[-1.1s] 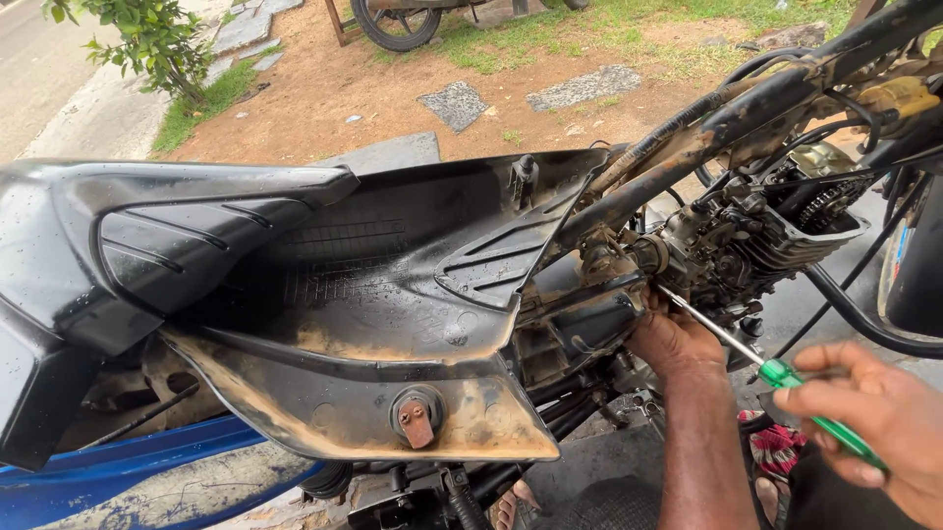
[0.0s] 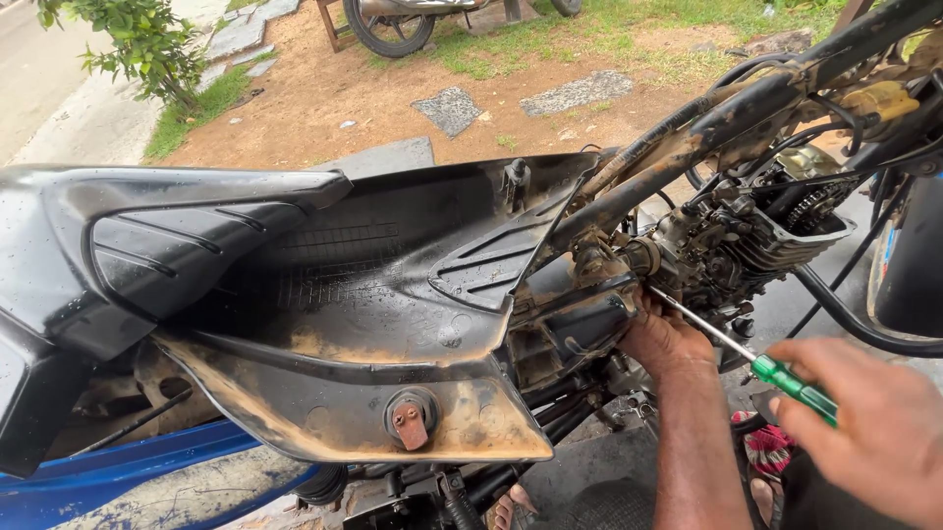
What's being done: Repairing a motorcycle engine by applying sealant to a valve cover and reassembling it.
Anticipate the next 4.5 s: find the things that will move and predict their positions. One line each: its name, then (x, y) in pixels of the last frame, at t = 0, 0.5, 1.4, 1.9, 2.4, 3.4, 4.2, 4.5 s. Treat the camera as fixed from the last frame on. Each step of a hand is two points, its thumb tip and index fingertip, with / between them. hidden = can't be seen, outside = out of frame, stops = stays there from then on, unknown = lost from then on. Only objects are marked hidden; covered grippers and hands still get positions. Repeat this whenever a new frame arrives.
green-handled screwdriver: (763, 365) (757, 365) (747, 359) (729, 364) (713, 359) (775, 378) (870, 312) (834, 316)
left hand: (623, 280)/(629, 284) (617, 284)/(626, 287) (615, 283)/(618, 285) (603, 283)/(608, 285) (619, 299)/(619, 289) (635, 307)/(628, 294) (754, 268)/(726, 223) (720, 265)/(705, 233)
right hand: (766, 393)/(769, 351) (784, 377)/(782, 345) (763, 372)/(752, 347) (749, 392)/(747, 349) (757, 428)/(737, 353) (794, 397)/(776, 380) (886, 344)/(898, 310) (850, 347)/(855, 310)

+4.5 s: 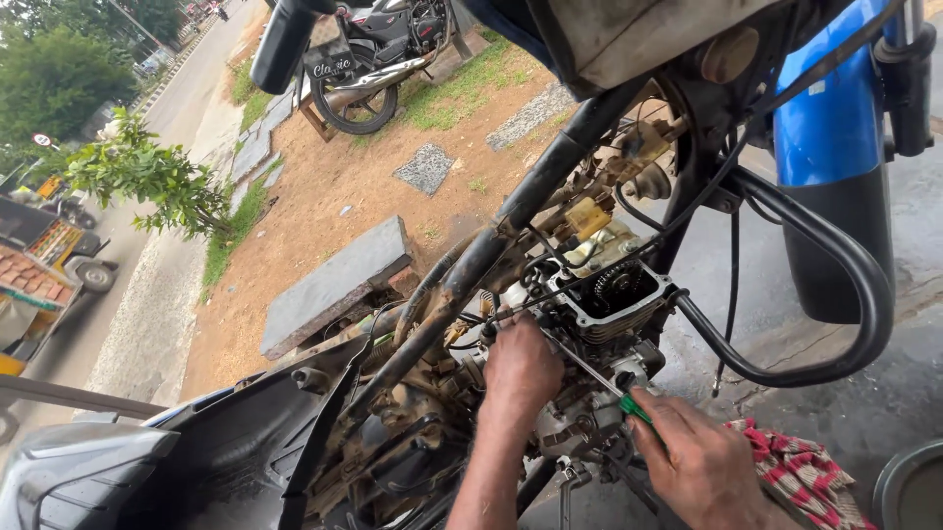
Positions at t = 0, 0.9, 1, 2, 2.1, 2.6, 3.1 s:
green-handled screwdriver: (620, 397) (598, 378) (598, 378) (592, 356) (602, 367) (590, 361) (597, 359)
left hand: (533, 359)/(526, 326) (537, 362)/(530, 325) (538, 355)/(532, 331) (546, 337)/(530, 313) stops
right hand: (636, 427)/(638, 387) (629, 431)/(613, 381) (622, 425)/(614, 375) (619, 404)/(608, 357) (611, 385)/(611, 354) (626, 412)/(603, 365) (598, 365)/(604, 348)

